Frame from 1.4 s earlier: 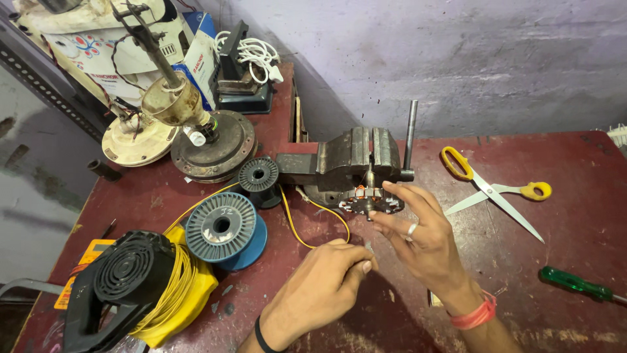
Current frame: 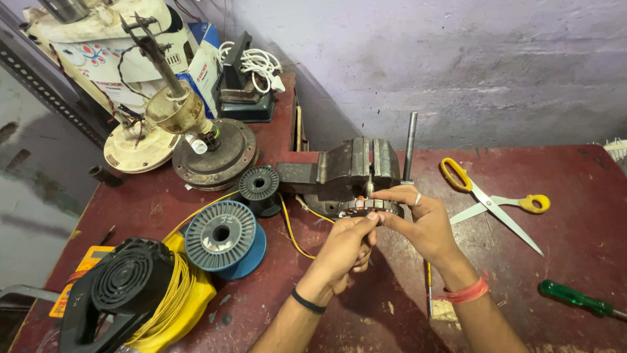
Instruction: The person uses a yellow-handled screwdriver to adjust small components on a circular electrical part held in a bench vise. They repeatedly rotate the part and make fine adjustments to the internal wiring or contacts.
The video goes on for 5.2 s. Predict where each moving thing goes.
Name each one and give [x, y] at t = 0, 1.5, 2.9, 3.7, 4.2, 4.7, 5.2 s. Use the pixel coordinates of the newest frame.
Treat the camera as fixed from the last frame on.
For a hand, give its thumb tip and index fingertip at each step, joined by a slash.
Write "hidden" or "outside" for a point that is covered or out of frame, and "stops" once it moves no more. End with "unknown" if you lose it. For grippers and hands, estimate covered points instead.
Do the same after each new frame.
yellow-handled screwdriver: [428, 269] [428, 269] [524, 234] [458, 218] [453, 238] [434, 288] [486, 245]
left hand: [372, 214]/[370, 240] [360, 269]/[344, 278] [375, 222]/[377, 200] [373, 220]/[377, 200] [374, 220]/[380, 200] [375, 215]/[376, 196] [378, 217]/[373, 198]
right hand: [378, 218]/[376, 197] [373, 220]/[374, 197] [463, 242]/[462, 232] [403, 216]/[413, 206] [404, 228]/[410, 217] [404, 251]/[416, 249] [455, 256]/[454, 255]

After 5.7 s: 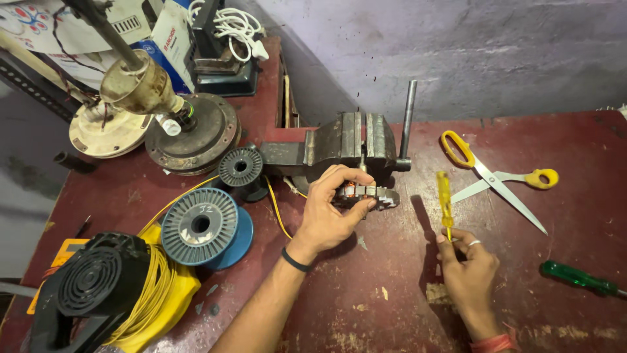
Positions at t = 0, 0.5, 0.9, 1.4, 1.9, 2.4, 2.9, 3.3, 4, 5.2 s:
yellow-handled screwdriver: [448, 221] [430, 223] [428, 234] stops
thin copper wire: hidden hidden hidden hidden hidden hidden hidden [364, 220] [359, 237] [346, 249]
left hand: [372, 202]/[368, 180] [342, 228]/[320, 198] [349, 296]/[354, 285] [362, 284]/[363, 281] [355, 203]/[367, 229] [364, 206]/[367, 234] [360, 217]/[359, 245] [361, 228]/[357, 256] [357, 254]/[350, 281] [342, 278]/[336, 288]
right hand: [442, 236]/[447, 231] [430, 237]/[439, 232] [408, 236]/[418, 222] [371, 215]/[374, 201] [377, 202]/[387, 191] [373, 197]/[376, 172] [374, 201]/[372, 178] [375, 205]/[374, 180] [371, 203]/[374, 181] [366, 195]/[372, 173]

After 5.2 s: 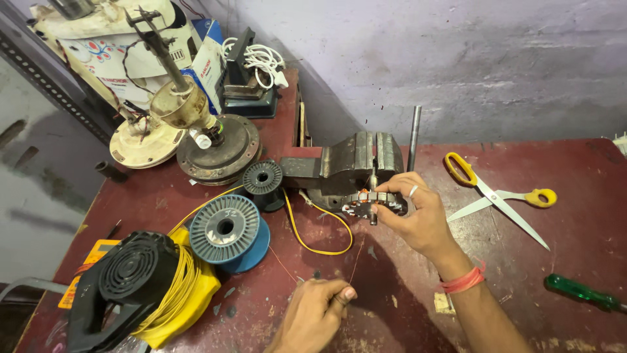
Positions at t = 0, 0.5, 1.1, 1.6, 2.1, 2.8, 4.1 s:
green-handled screwdriver: [596, 296] [596, 296] [615, 305] [605, 294] [604, 288] hidden [519, 222]
circular motor stator with shaft: [374, 203] [374, 203] [376, 206] [386, 215] [389, 220] [391, 217] [394, 217]
left hand: [351, 291]/[345, 301] [336, 287]/[323, 248] [383, 213]/[383, 182] [386, 218]/[393, 197] [386, 223]/[395, 201] [385, 219]/[396, 199] [390, 221]/[399, 199]
right hand: [375, 211]/[381, 190] [429, 215]/[439, 191] [566, 274]/[569, 262] [575, 275]/[570, 265] [588, 281]/[585, 272] [596, 287]/[591, 275] [510, 239]/[531, 218]

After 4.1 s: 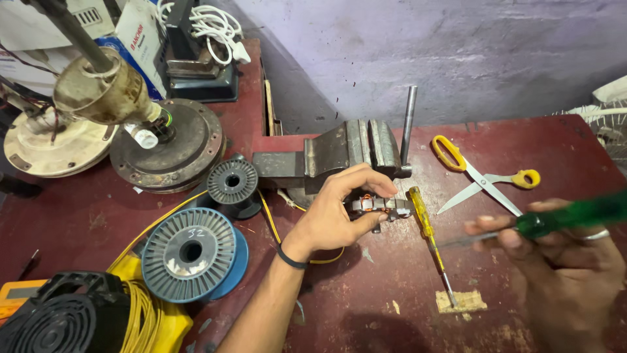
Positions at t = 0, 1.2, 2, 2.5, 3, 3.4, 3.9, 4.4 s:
yellow-handled screwdriver: [430, 238] [430, 238] [518, 222] [510, 224] [486, 266] [493, 229] [484, 198] [503, 241]
green-handled screwdriver: [544, 224] [483, 251] [467, 224] stops
right hand: [511, 230]/[532, 207] [481, 259]/[492, 248] [472, 243]/[466, 236] [433, 218]/[440, 204] [424, 233]/[434, 223] [421, 217]/[429, 208] [421, 206]/[422, 199] [430, 223]/[443, 216]

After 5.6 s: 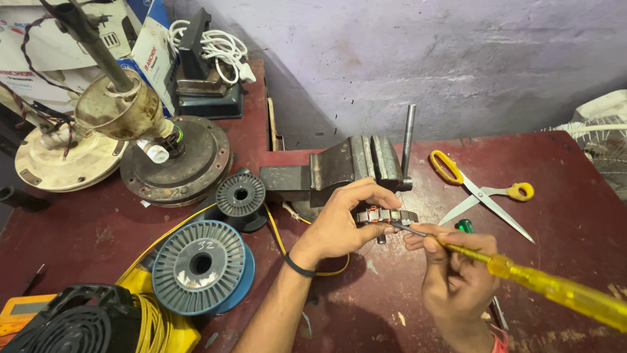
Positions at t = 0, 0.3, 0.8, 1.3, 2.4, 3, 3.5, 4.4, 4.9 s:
yellow-handled screwdriver: [505, 268] [511, 245] [481, 293] [467, 206] [416, 211] [454, 236] stops
circular motor stator with shaft: [384, 218] [383, 217] [383, 222] [380, 225] [368, 224] [353, 212] [356, 212] [351, 213] [349, 212]
left hand: [391, 231]/[395, 206] [390, 232]/[394, 207] [389, 234]/[392, 211] [386, 233]/[389, 212] [378, 232]/[378, 207] [350, 288]/[348, 275] [361, 283]/[356, 279] [352, 220]/[356, 241] [353, 227]/[357, 248]
right hand: [429, 239]/[446, 235] [433, 232]/[445, 227] [417, 259]/[436, 262] [440, 236]/[440, 234] [400, 233]/[407, 230] [402, 227]/[415, 209] [368, 239]/[366, 224] [371, 202]/[362, 193] [365, 226]/[356, 199]

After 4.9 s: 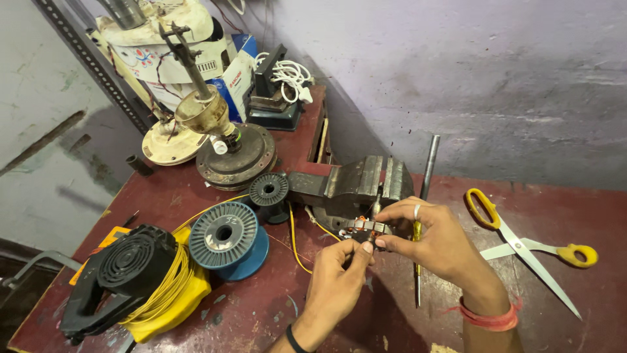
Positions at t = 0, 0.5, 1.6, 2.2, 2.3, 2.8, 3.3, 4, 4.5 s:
left hand: [369, 244]/[370, 267] [366, 265]/[377, 267] [354, 275]/[363, 280] [342, 287]/[350, 288] [339, 290]/[347, 289] [262, 265]/[257, 240] [241, 264]/[239, 226] [378, 259]/[377, 233] [369, 238]/[371, 247]
right hand: [380, 246]/[377, 219] [384, 244]/[384, 222] [380, 244]/[383, 223] [380, 239]/[385, 218] [381, 239]/[386, 217] [378, 248]/[376, 221] [372, 266]/[367, 255] [390, 245]/[383, 233] [388, 221]/[383, 219]

